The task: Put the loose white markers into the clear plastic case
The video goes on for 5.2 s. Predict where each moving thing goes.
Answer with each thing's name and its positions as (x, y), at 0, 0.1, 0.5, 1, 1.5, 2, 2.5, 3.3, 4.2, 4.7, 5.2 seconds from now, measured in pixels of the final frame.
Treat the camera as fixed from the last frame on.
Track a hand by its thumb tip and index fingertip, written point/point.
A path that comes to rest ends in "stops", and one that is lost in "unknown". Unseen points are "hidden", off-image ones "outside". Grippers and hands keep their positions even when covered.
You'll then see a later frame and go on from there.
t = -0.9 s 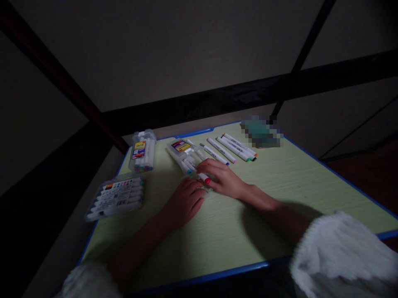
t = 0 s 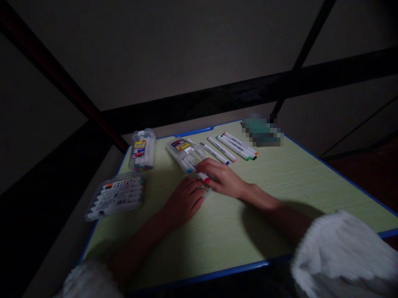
white marker with red cap: (198, 171) (198, 170) (198, 169) (195, 168) (193, 168) (191, 165) (191, 164) (189, 162) (187, 159) stops
right hand: (203, 179)/(196, 176) (203, 179)/(196, 176) (203, 178)/(196, 175) (201, 177)/(194, 172) (200, 178)/(193, 171) (199, 177)/(191, 167) stops

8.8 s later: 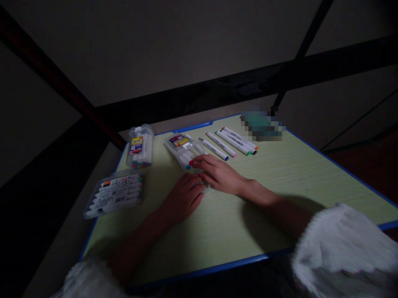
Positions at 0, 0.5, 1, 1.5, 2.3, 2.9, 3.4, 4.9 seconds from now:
white marker with yellow cap: (197, 144) (197, 144) (197, 144) (197, 144) (197, 144) (197, 144) (197, 144) (204, 149)
right hand: (201, 174)/(190, 168) (201, 174)/(191, 168) (201, 174)/(191, 168) (201, 175)/(191, 168) (203, 173)/(191, 166) (213, 158)/(207, 157) (219, 154)/(221, 150) (215, 158)/(214, 159)

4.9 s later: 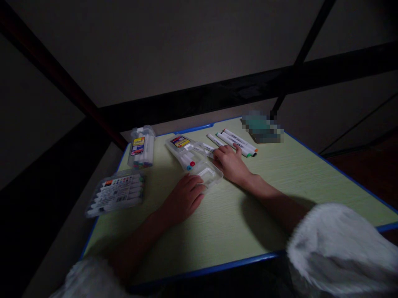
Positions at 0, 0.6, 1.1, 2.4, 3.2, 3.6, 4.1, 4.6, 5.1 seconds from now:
white marker with yellow cap: (205, 150) (206, 150) (206, 150) (208, 150) (218, 152) (223, 154) (219, 156) (216, 159) (213, 159)
right hand: (216, 159)/(215, 160) (218, 159)/(214, 158) (219, 157)/(214, 154) (216, 155)/(212, 152) (224, 156)/(224, 148) (230, 161)/(227, 153) (229, 166)/(235, 155) (221, 165)/(218, 161) (216, 167)/(213, 165)

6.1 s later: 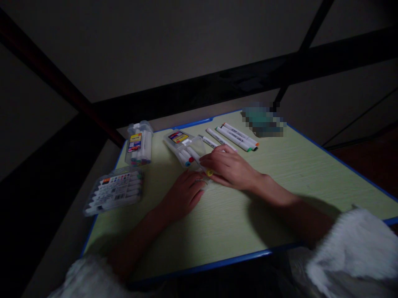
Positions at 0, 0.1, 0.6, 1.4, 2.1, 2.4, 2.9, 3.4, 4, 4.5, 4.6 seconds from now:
white marker with yellow cap: (200, 163) (199, 163) (198, 164) (197, 158) (196, 156) (196, 156) (196, 155) (196, 155) stops
right hand: (206, 174)/(199, 167) (205, 174)/(198, 168) (204, 175)/(197, 172) (205, 169)/(196, 165) (204, 168)/(196, 162) (203, 168)/(195, 162) (203, 168)/(196, 160) (203, 167)/(196, 160) (202, 167)/(195, 160) stops

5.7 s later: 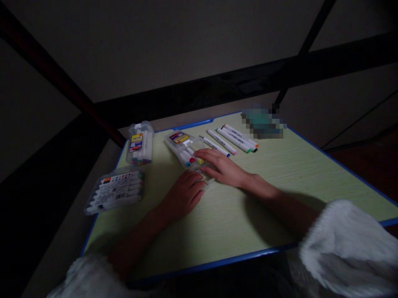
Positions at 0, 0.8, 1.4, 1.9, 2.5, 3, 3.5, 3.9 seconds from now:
white marker with dark blue cap: (214, 146) (214, 146) (214, 146) (214, 146) (214, 146) (204, 141) (210, 145) (211, 142)
right hand: (202, 168)/(192, 157) (202, 168)/(194, 156) (201, 168)/(193, 156) (201, 168)/(193, 157) (214, 151)/(210, 153) (216, 151)/(221, 149) (221, 151)/(223, 151) (224, 146)/(224, 145)

